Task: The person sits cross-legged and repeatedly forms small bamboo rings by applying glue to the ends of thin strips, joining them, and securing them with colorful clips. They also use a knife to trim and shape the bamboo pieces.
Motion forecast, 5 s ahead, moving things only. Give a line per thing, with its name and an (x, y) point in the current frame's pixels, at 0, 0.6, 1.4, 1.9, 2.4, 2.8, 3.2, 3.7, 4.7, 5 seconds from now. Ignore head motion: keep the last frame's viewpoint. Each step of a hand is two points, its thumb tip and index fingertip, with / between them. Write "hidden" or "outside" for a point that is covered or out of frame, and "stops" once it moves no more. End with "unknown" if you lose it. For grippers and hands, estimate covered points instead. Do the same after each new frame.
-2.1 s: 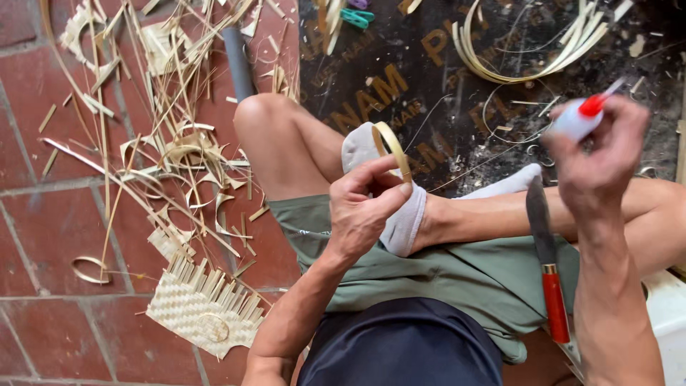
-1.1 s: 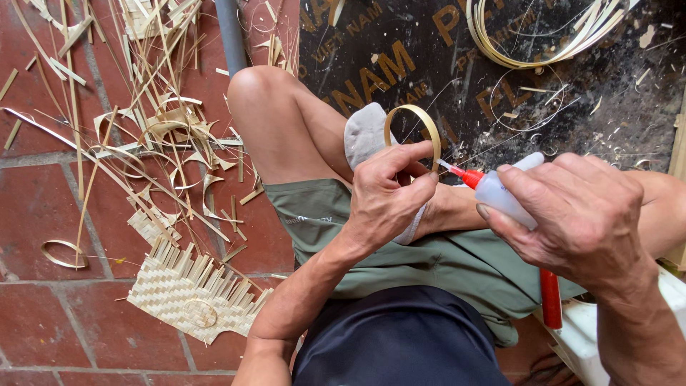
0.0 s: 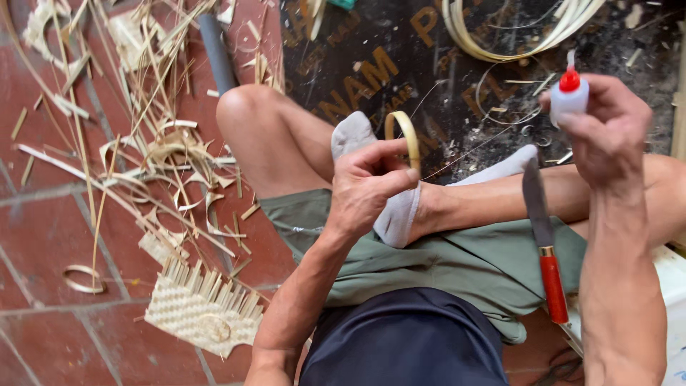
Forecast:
white glue bottle with red cap: (569, 99) (607, 73) (606, 48) stops
small bamboo ring: (402, 145) (382, 164) (418, 142) (450, 152) (450, 154) (461, 191) (444, 220) (438, 218) (415, 201) (416, 190)
pale yellow clothespin: hidden hidden outside (497, 176) (496, 180) (487, 156) (463, 167) (441, 167) (420, 150) (418, 138)
left hand: (413, 173)/(414, 147) (385, 186)/(387, 158) (422, 173)/(423, 148) (453, 188)/(459, 159) (453, 194)/(461, 163) (440, 180)/(450, 150) (453, 194)/(465, 168) (434, 200)/(446, 171) (412, 174)/(422, 152) (407, 169)/(419, 145)
right hand: (565, 114)/(567, 87) (554, 71)/(583, 60) outside (518, 176)/(525, 160) (525, 200)/(516, 156) (494, 197)/(481, 184) (493, 199)/(474, 194) (461, 196)/(467, 190) (432, 179)/(439, 178) (441, 180)/(448, 163)

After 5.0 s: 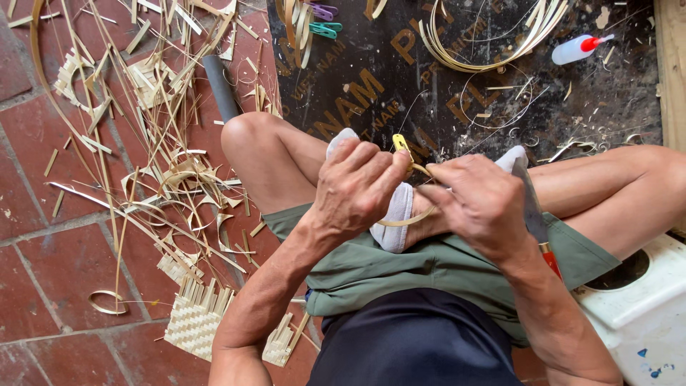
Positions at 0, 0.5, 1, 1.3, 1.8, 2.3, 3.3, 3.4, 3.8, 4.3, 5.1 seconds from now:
small bamboo ring: (405, 195) (411, 192) (405, 193) (401, 185) (399, 145) (399, 14) outside stops
pale yellow clothespin: (401, 146) (401, 144) (393, 148) (387, 140) (406, 105) (418, 2) outside stops
bundle of curved bamboo strips: (488, 65) (488, 65) (488, 65) (488, 65) (488, 65) (488, 65) (511, 49) (509, 50) (487, 48) (493, 42) (490, 28)
left hand: (397, 177)/(405, 153) (406, 170)/(407, 152) (404, 175)/(405, 154) (398, 157)/(394, 149) (394, 123)/(391, 104) (369, 135)/(368, 120) (368, 114)/(369, 118) (367, 111)/(368, 115) (371, 108)/(373, 112) (362, 101)/(369, 119) (358, 99)/(367, 114)
right hand: (431, 185)/(435, 169) (438, 174)/(436, 160) (433, 167)/(433, 158) (436, 167)/(439, 149) (421, 131)/(423, 123) (436, 6)/(439, 26) (463, 42)/(468, 57) (463, 36)/(466, 49) (476, 33)/(482, 41) (463, 34)/(469, 44) (450, 24)/(456, 35)

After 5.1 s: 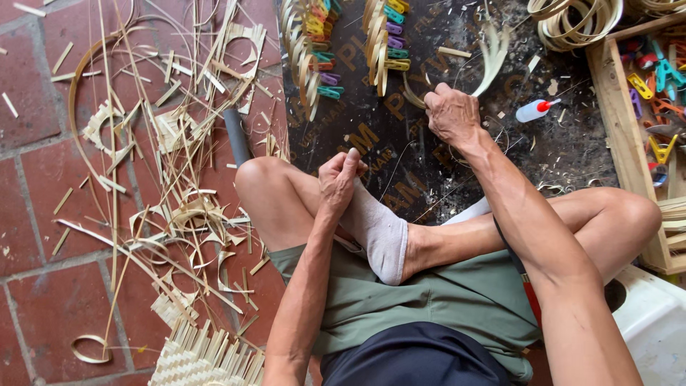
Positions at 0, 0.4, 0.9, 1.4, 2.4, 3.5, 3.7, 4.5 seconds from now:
thin curved bamboo strip / ring: hidden (484, 67) (431, 221) (390, 253) (395, 252) (392, 229) (389, 229) (379, 232)
bundle of curved bamboo strips: (461, 101) (443, 112) stops
left hand: (354, 154)/(362, 166) (358, 156)/(362, 153) (351, 192)/(362, 181) (370, 258)/(374, 251) (374, 263)/(371, 252) (389, 252)/(382, 241) stops
right hand: (429, 97)/(434, 106) (498, 58)/(495, 65) (494, 183)/(481, 196) (408, 251)/(409, 249) (415, 248)/(417, 238) (402, 246)/(412, 237) (397, 248)/(403, 237) (389, 264)/(391, 257)

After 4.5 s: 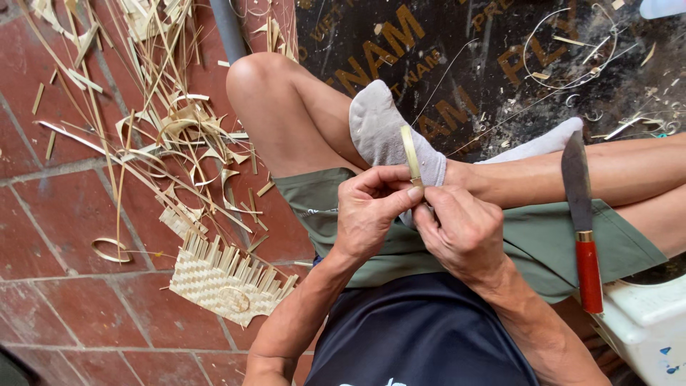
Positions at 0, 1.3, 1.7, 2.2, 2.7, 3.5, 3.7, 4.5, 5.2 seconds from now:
white glue bottle with red cap: (662, 6) (662, 6) (662, 6) (662, 6) (662, 6) (615, 118) (573, 156) (566, 162) (563, 140)
thin curved bamboo strip / ring: (412, 161) (415, 159) (413, 161) (402, 152) (398, 149) (439, 108) (445, 107) (451, 114) (454, 110)
left hand: (416, 190)/(416, 172) (411, 201)/(420, 166) (410, 206)/(413, 178) (404, 193)/(405, 170) (405, 180)/(406, 155) (452, 151)/(453, 113) (457, 152)/(459, 113) (466, 155)/(468, 119) (464, 156)/(466, 121)
right hand: (420, 202)/(425, 195) (409, 193)/(412, 196) (408, 198)/(412, 199) (403, 188)/(404, 187) (646, 36)/outside (579, 132)/(643, 84) (546, 171)/(578, 129) (557, 186)/(558, 134) (548, 167)/(562, 107)

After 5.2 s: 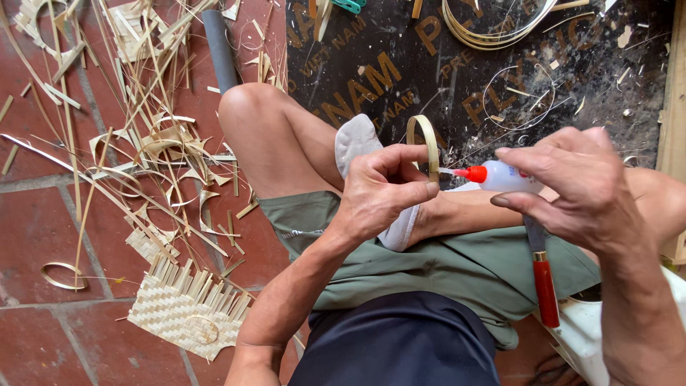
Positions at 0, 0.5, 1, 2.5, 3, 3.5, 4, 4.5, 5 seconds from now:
white glue bottle with red cap: (508, 177) (587, 73) (596, 53) stops
thin curved bamboo strip / ring: (422, 148) (377, 155) (373, 153) (440, 166) (455, 183) (455, 185) (452, 182) (425, 243) (441, 256)
bright yellow clothespin: hidden hidden hidden (506, 194) (475, 212) (474, 214) (468, 207) (459, 210) (450, 209)
left hand: (432, 187)/(433, 158) (381, 185)/(382, 159) (376, 175)/(377, 147) (440, 202)/(447, 179) (466, 223)/(473, 202) (472, 228)/(470, 207) (447, 227)/(449, 186) (451, 228)/(475, 205) (452, 235)/(456, 213)
right hand: (499, 198)/(507, 150) (552, 82)/(572, 61) outside (532, 211)/(527, 189) (498, 224)/(493, 209) (494, 226)/(491, 215) (493, 216)/(482, 196) (469, 191)/(448, 199) (450, 180)/(435, 201)

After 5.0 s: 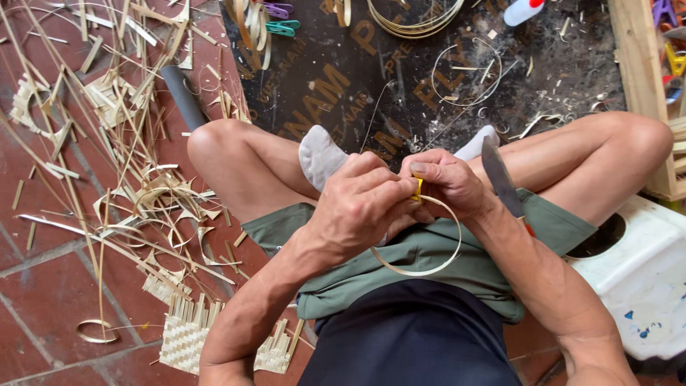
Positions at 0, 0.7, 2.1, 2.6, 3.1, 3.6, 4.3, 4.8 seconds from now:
thin curved bamboo strip / ring: (417, 236) (390, 209) (386, 169) (388, 161) (378, 98) outside (350, 2) outside
bright yellow clothespin: (416, 189) (374, 160) (369, 122) (377, 132) (397, 69) outside (365, 10) (352, 8)
bundle of curved bamboo strips: (416, 30) (416, 30) (416, 30) (416, 30) (416, 30) (424, 24) (443, 45) (455, 47)
left hand: (418, 213)/(414, 190) (381, 192)/(379, 162) (376, 145)/(369, 127) (367, 133)/(362, 124) (346, 101)/(343, 82) (414, 84)/(420, 50) (423, 108)/(419, 109) (426, 110)/(421, 108)
right hand: (414, 162)/(405, 185) (403, 188)/(409, 179) (410, 154)/(415, 128) (385, 146)/(385, 126) (401, 81)/(407, 81) outside (370, 7)/(365, 1) (359, 3)/outside

